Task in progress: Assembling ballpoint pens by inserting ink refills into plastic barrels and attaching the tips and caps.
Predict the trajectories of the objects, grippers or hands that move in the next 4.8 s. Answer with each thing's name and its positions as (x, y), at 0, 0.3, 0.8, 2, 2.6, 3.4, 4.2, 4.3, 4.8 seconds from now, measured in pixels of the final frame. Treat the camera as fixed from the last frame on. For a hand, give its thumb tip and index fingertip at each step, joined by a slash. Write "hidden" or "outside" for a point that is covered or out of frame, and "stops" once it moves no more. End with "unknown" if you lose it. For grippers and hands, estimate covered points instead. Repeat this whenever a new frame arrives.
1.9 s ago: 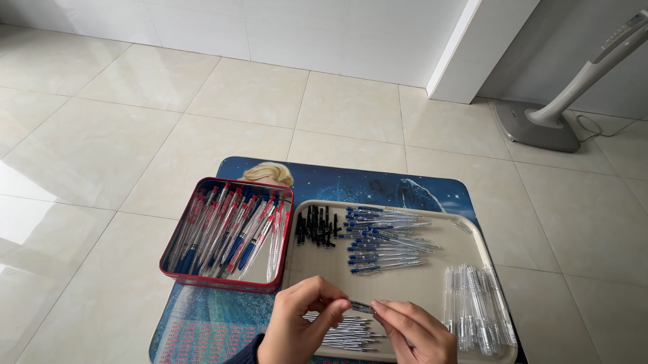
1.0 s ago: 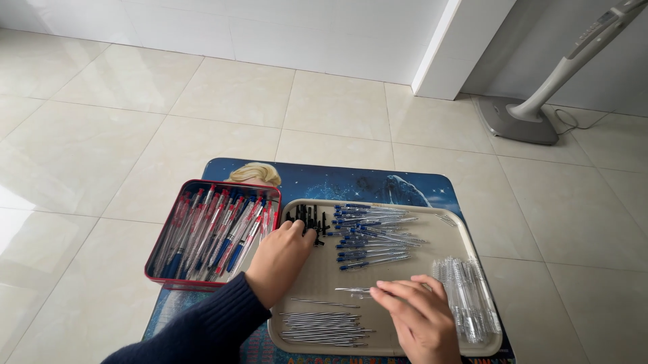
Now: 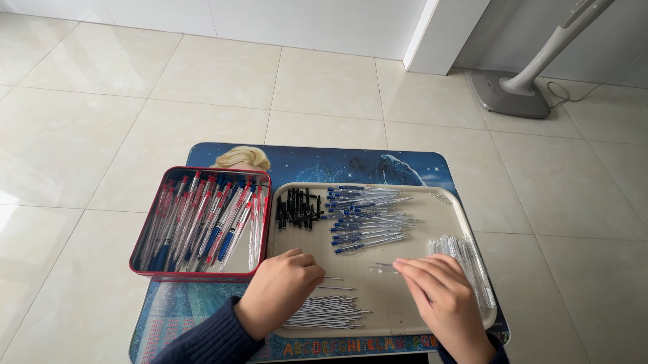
clear plastic pen barrel: (395, 268) (383, 280) (381, 286) (430, 238) stops
clear plastic pen barrel: hidden hidden hidden (389, 278) (377, 264) (363, 269) (372, 272) (369, 267) (380, 265)
thin ink refill: (320, 278) hidden hidden hidden hidden (321, 264) (357, 266) (369, 267) hidden
left hand: (316, 281)/(318, 279) (327, 301)/(328, 301) (321, 279)/(319, 281) (316, 299)/(314, 296) (318, 303)/(316, 301) (304, 273)/(305, 266) (362, 280)/(381, 257) (367, 243)/(383, 227) (307, 221)/(308, 219)
right hand: (404, 280)/(397, 266) (389, 293)/(381, 277) (395, 290)/(391, 273) (392, 291)/(382, 284) (376, 274)/(375, 262) (365, 278)/(363, 266) (370, 282)/(363, 273) (376, 278)/(368, 269) (381, 277)/(376, 266)

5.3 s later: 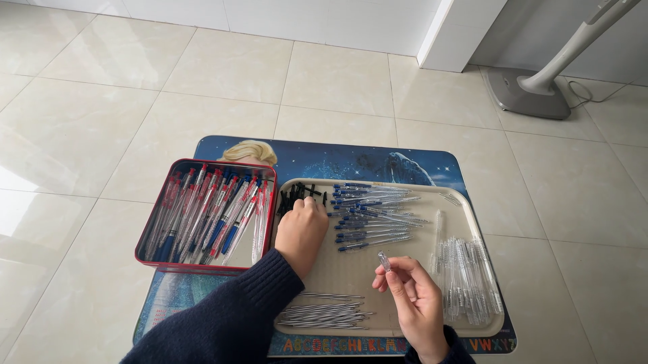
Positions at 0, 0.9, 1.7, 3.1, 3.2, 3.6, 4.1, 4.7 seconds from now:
clear plastic pen barrel: (386, 265) (381, 263) (372, 265) (375, 271) (375, 274) (378, 258) (367, 253) (365, 260)
black pen plunger: hidden (340, 240) (348, 238) (371, 260) (372, 268) (375, 244) (365, 224) (359, 225)
left hand: (307, 215)/(309, 214) (342, 215)/(346, 209) (358, 237)/(352, 236) (363, 244)/(391, 228) (367, 250)/(394, 238) (377, 272)/(385, 218) (373, 251)/(366, 251) (364, 250)/(360, 189)
right hand: (387, 278)/(381, 267) (384, 274)/(378, 263) (379, 274)/(370, 266) (383, 274)/(362, 271) (381, 274)/(370, 287) (382, 277)/(369, 255) (372, 273)/(363, 256) (368, 275)/(364, 257)

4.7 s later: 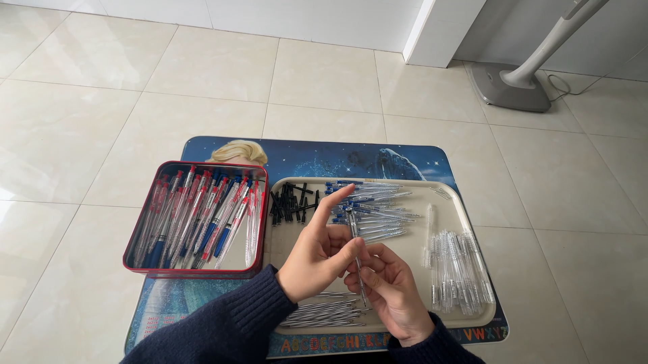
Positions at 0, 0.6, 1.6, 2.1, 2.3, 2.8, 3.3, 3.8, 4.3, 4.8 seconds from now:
clear plastic pen barrel: (429, 236) (429, 236) (429, 236) (429, 236) (429, 236) (426, 211) (415, 248) stops
clear plastic pen barrel: (357, 257) (359, 258) (241, 214) (240, 222) stops
thin ink refill: (360, 275) (362, 276) (276, 233) (239, 214) stops
black pen plunger: (351, 222) (353, 223) (278, 243) (242, 252) stops
thin ink refill: hidden hidden hidden hidden hidden (326, 259) (327, 248) (325, 248) (325, 248) (353, 264)
left hand: (357, 246)/(351, 186) (359, 241)/(345, 181) (255, 248)/(255, 235) (309, 293)/(308, 284) (307, 290)/(308, 282) (306, 272)/(304, 271) (303, 264)/(302, 262) (302, 264)/(303, 261) (303, 265)/(302, 263) (318, 286)/(338, 267)
right hand: (361, 271)/(357, 253) (364, 271)/(359, 251) (383, 254)/(378, 243) (430, 247)/(439, 237) (423, 234)/(434, 232) (429, 229)/(433, 232) (417, 255)/(422, 260) (432, 217)/(444, 227) (440, 199)/(441, 200) (415, 256)/(402, 250)

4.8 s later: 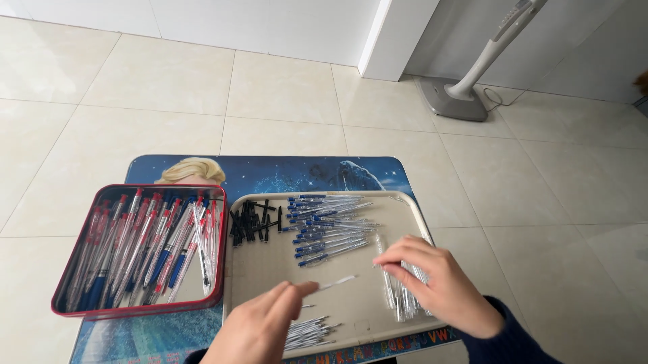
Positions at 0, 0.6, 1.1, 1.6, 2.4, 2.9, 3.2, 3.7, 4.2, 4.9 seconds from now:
clear plastic pen barrel: (385, 272) (385, 272) (385, 272) (383, 275) (410, 271) (403, 277) (363, 287) (357, 267) (360, 267) (358, 262)
thin ink refill: (327, 286) (342, 293) (342, 295) (331, 297) (348, 322) (347, 315) (342, 295) (357, 264) stops
small metal spring: (377, 264) (375, 280) (369, 287) (354, 287) (372, 310) (370, 305) hidden hidden hidden hidden
left hand: (293, 313)/(312, 291) (301, 325)/(325, 297) (303, 325)/(323, 299) (300, 319)/(307, 307) (315, 345)/(325, 334) (308, 340)/(325, 323) (311, 322)/(320, 305) (264, 235)/(260, 228) (287, 230)/(289, 221) (304, 259)/(313, 252)
right hand: (388, 272)/(375, 267) (384, 286)/(376, 284) (376, 294)/(368, 292) (378, 273)/(390, 281) (412, 264)/(402, 265) (405, 269)/(395, 273) (373, 280)/(367, 273) (366, 268)/(356, 259) (365, 267)/(356, 260) (364, 263)/(356, 257)

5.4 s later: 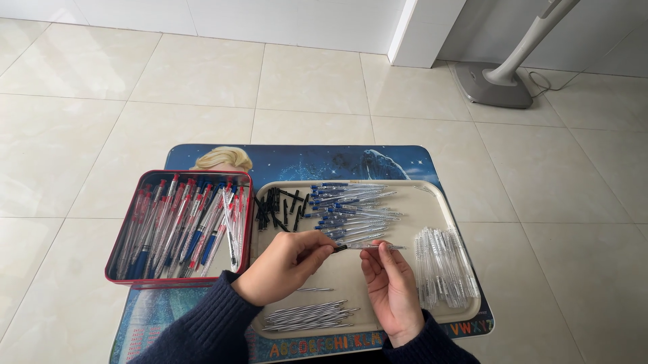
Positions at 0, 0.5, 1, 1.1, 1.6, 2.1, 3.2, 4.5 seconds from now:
clear plastic pen barrel: (376, 248) (368, 256) (371, 257) (372, 257) (363, 263) (380, 268) (382, 270) (224, 254)
thin ink refill: (379, 248) (377, 255) (384, 256) (385, 256) (380, 263) (391, 265) (395, 266) hidden
black pen plunger: (337, 249) (341, 257) (345, 257) (343, 257) (332, 260) (354, 269) (359, 269) hidden
left hand: (328, 255)/(333, 257) (333, 243)/(352, 242) (342, 265)/(349, 258) (340, 267)/(339, 262) (336, 275)/(336, 263) (336, 277)/(346, 267) (340, 274)/(343, 268) (211, 245)/(206, 259)
right hand: (383, 249)/(375, 244) (371, 257)/(364, 251) (368, 260)/(364, 253) (365, 262)/(363, 253) (361, 269)/(360, 259) (378, 272)/(376, 262) (381, 274)/(381, 263) (367, 275)/(360, 266)

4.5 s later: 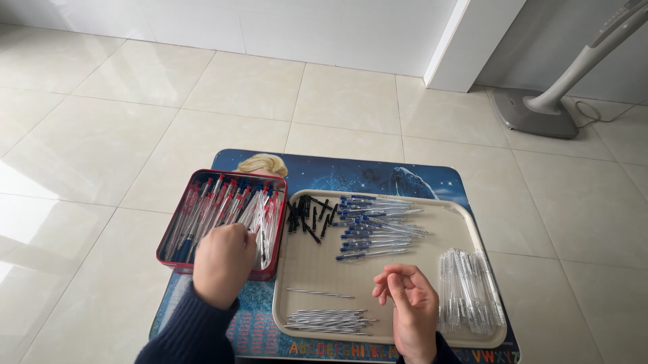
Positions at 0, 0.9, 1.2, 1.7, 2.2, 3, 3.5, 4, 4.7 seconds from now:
bunch of clear pens with red clips: hidden (277, 204) (276, 208) (268, 205) (270, 199) (213, 190) (202, 203) stops
thin ink refill: (321, 293) (321, 293) (321, 293) (321, 293) (321, 293) (321, 293) (321, 293) (325, 277) (332, 253)
left hand: (250, 235)/(244, 248) (276, 221)/(274, 234) (275, 232)/(277, 233) (271, 224)/(259, 237) (256, 214)/(248, 215) (212, 214)/(198, 223) (246, 224)/(249, 226) (310, 284)/(322, 275) (322, 262)/(320, 260)
right hand: (391, 279)/(385, 271) (389, 278)/(384, 275) (393, 277)/(385, 275) (389, 278)/(380, 278) (386, 280)/(378, 283) (384, 280)/(376, 282) (389, 273)/(381, 277) (427, 290)/(418, 280) (449, 205)/(447, 208)

